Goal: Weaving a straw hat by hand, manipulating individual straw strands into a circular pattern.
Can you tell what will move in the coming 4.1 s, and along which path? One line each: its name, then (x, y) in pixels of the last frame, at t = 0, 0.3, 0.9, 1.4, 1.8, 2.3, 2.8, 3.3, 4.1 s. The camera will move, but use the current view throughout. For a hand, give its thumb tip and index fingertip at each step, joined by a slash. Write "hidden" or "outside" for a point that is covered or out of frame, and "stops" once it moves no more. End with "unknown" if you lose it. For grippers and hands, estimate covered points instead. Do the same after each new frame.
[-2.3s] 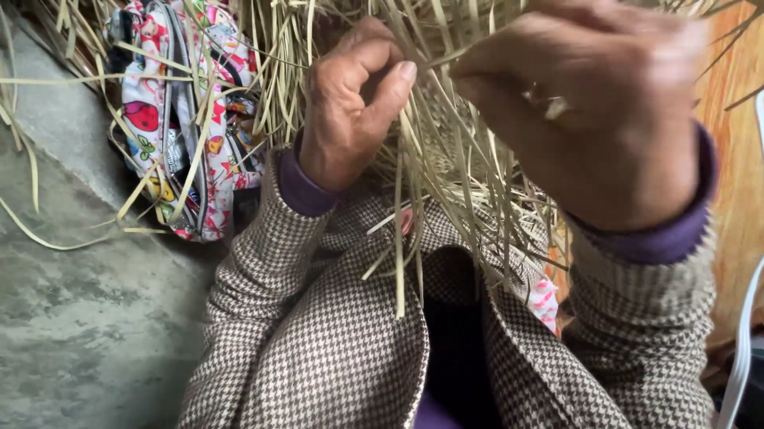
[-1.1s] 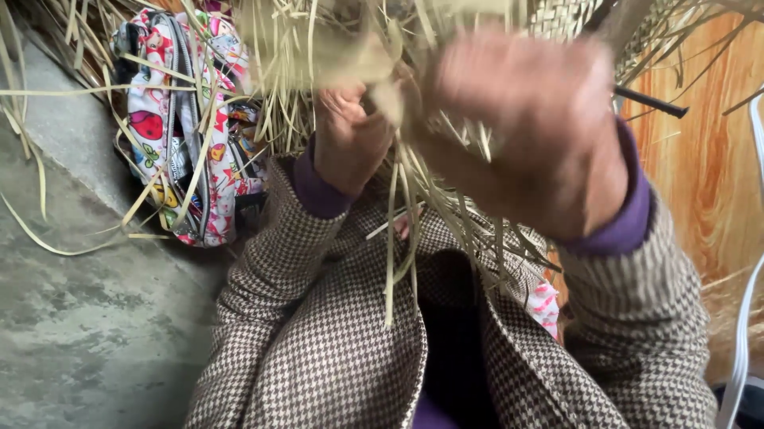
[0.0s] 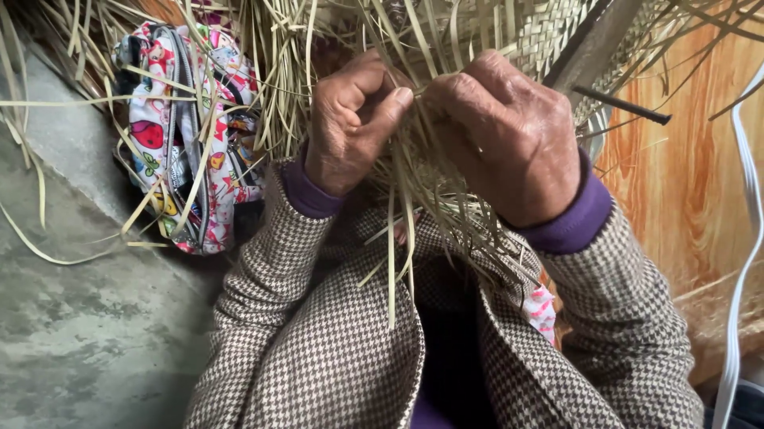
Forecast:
partly woven straw hat on a wooden mold: (531, 42) (567, 25) (541, 19) (555, 26) (557, 25) (582, 18) (554, 45) (561, 41) (612, 5)
left hand: (408, 96)/(384, 116) (418, 99)/(394, 114) (420, 87)/(414, 94) (409, 78)/(392, 87) (409, 86)/(406, 96) (416, 92)/(419, 79) (420, 95)/(425, 86) (423, 89)/(427, 83) (427, 89)/(430, 87)
right hand: (433, 99)/(435, 101) (405, 53)/(411, 71) (466, 78)/(479, 85) (461, 104)/(467, 101) (467, 109)/(473, 104) (425, 68)/(446, 66) (436, 124)/(429, 116) (433, 113)/(446, 111) (455, 66)/(462, 56)

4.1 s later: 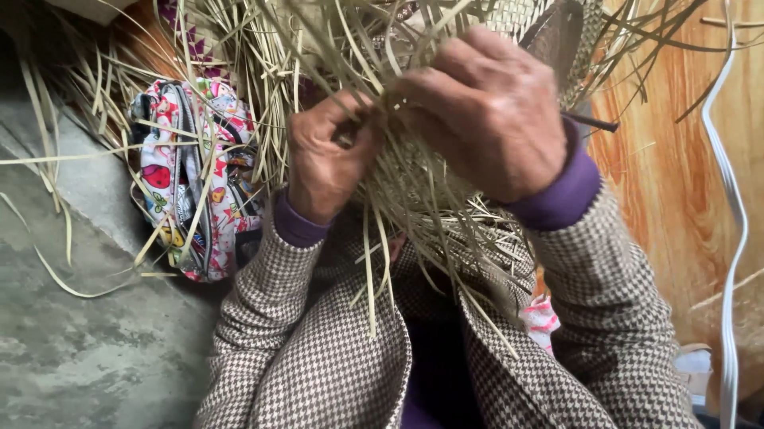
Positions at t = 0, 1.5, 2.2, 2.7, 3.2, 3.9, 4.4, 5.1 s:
partly woven straw hat on a wooden mold: (519, 30) (484, 71) (505, 44) (512, 37) (492, 66) (488, 70) (510, 21) (484, 74)
left hand: (384, 114)/(385, 112) (382, 118)/(387, 111) (390, 114)/(390, 114) (395, 110)/(401, 96) (384, 112)/(386, 114) (394, 111)/(394, 112) (393, 106)/(384, 117) (397, 102)/(400, 93)
right hand: (394, 94)/(400, 85) (407, 132)/(425, 155) (386, 117)/(378, 115) (393, 76)/(385, 63) (391, 144)/(399, 142) (414, 155)/(414, 162) (412, 83)/(408, 84) (404, 143)/(404, 143)

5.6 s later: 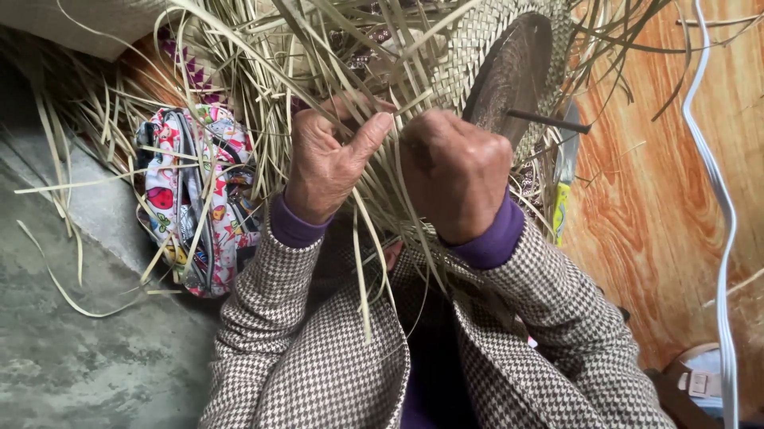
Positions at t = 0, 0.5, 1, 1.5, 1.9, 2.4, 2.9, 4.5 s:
partly woven straw hat on a wooden mold: (466, 83) (501, 34) (511, 24) (468, 80) (477, 75) (500, 27) (512, 21) (512, 12)
left hand: (387, 121)/(387, 121) (321, 119)/(397, 118) (398, 114)/(397, 95) (389, 106)/(367, 77) (391, 108)/(360, 85) (388, 113)/(394, 96) (410, 109)/(386, 81) (391, 91)/(387, 98)
right hand: (415, 119)/(415, 148) (378, 87)/(380, 98) (385, 73)/(384, 62) (417, 147)/(414, 145) (425, 117)/(428, 144) (434, 109)/(418, 120) (384, 77)/(408, 81) (396, 68)/(412, 71)

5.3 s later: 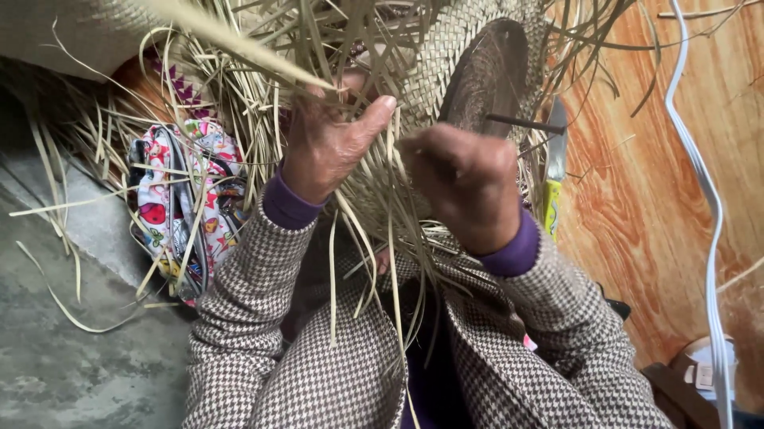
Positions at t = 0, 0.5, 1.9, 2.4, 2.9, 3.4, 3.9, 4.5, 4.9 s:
partly woven straw hat on a wooden mold: (444, 89) (424, 101) (446, 102) (442, 104) (442, 103) (448, 76) (445, 109) (473, 76) (469, 89)
left hand: (388, 102)/(345, 70) (394, 98)/(381, 84) (374, 79)/(370, 69) (360, 124)/(338, 119) (338, 110)/(340, 129) (345, 122)/(340, 143) (332, 106)/(340, 127) (365, 90)/(356, 90) (357, 181)/(349, 173)
right hand: (410, 147)/(404, 155) (447, 45)/(404, 53) (373, 234)/(396, 238) (373, 234)/(384, 219) (397, 225)/(393, 222) (414, 146)/(406, 121) (540, 143)/(533, 139) (537, 74)/(524, 96) (533, 94)/(522, 121)

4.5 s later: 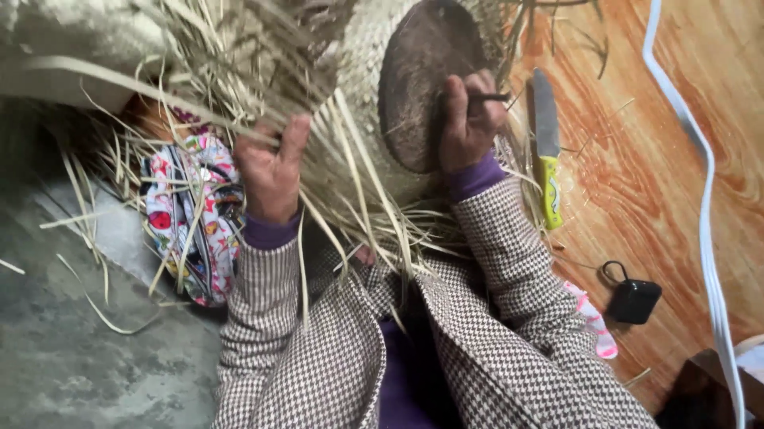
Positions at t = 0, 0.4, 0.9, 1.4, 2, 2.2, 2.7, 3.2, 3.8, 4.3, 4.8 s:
partly woven straw hat on a wooden mold: (394, 95) (391, 106) (386, 104) (385, 108) (385, 110) (385, 104) (389, 111) (333, 161) (365, 141) (385, 130) (392, 128)
left hand: (300, 124)/(294, 126) (306, 204)/(301, 199) (294, 176)/(304, 207) (290, 165)/(303, 180) (290, 159)/(298, 151) (302, 143)/(301, 140) (301, 144)/(304, 141) (338, 262)/(294, 264) (326, 244)/(312, 199) (334, 222)/(345, 229) (343, 253)/(341, 274)
right hand: (452, 82)/(450, 103) (442, 102)/(446, 127) (442, 93)/(448, 116) (436, 126)/(453, 148) (346, 240)/(325, 185) (357, 231)/(336, 188) (522, 190)/(512, 168) (504, 226)/(509, 193) (397, 232)/(393, 219) (401, 231)/(402, 220) (404, 227)/(407, 222)

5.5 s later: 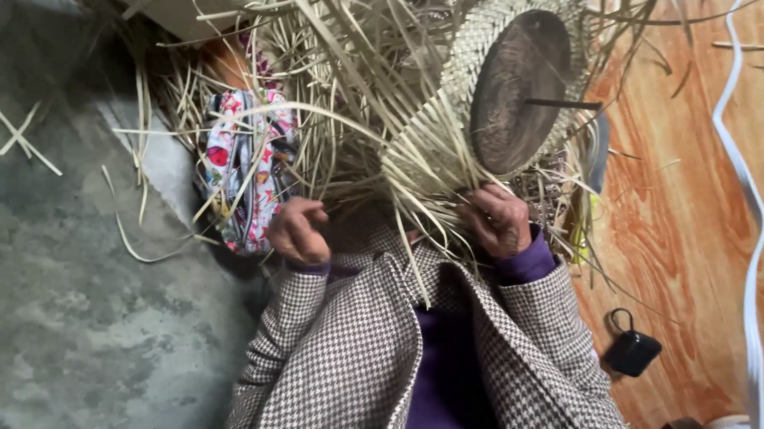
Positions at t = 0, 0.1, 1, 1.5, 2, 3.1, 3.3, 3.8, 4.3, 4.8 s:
knife with a yellow handle: (592, 188) (592, 188) (592, 188) (592, 188) (596, 188) (677, 171) outside hidden hidden hidden
left hand: (294, 211)/(322, 202) (294, 183)/(307, 179) (340, 192)/(335, 191) (324, 189)/(318, 177) (230, 169)/(227, 166) (279, 165)/(271, 155) (277, 161)/(273, 156) (284, 176)/(281, 162) (234, 183)/(278, 173) (354, 219)/(345, 195)
right hand: (459, 208)/(462, 208) (459, 208)/(463, 208) (481, 232)/(475, 218) (588, 205)/(593, 202) (576, 219)/(602, 208) (656, 197)/(656, 182) (667, 181)/(672, 165) (646, 179)/(656, 162) (653, 218)/(664, 210) (333, 271)/(315, 234)

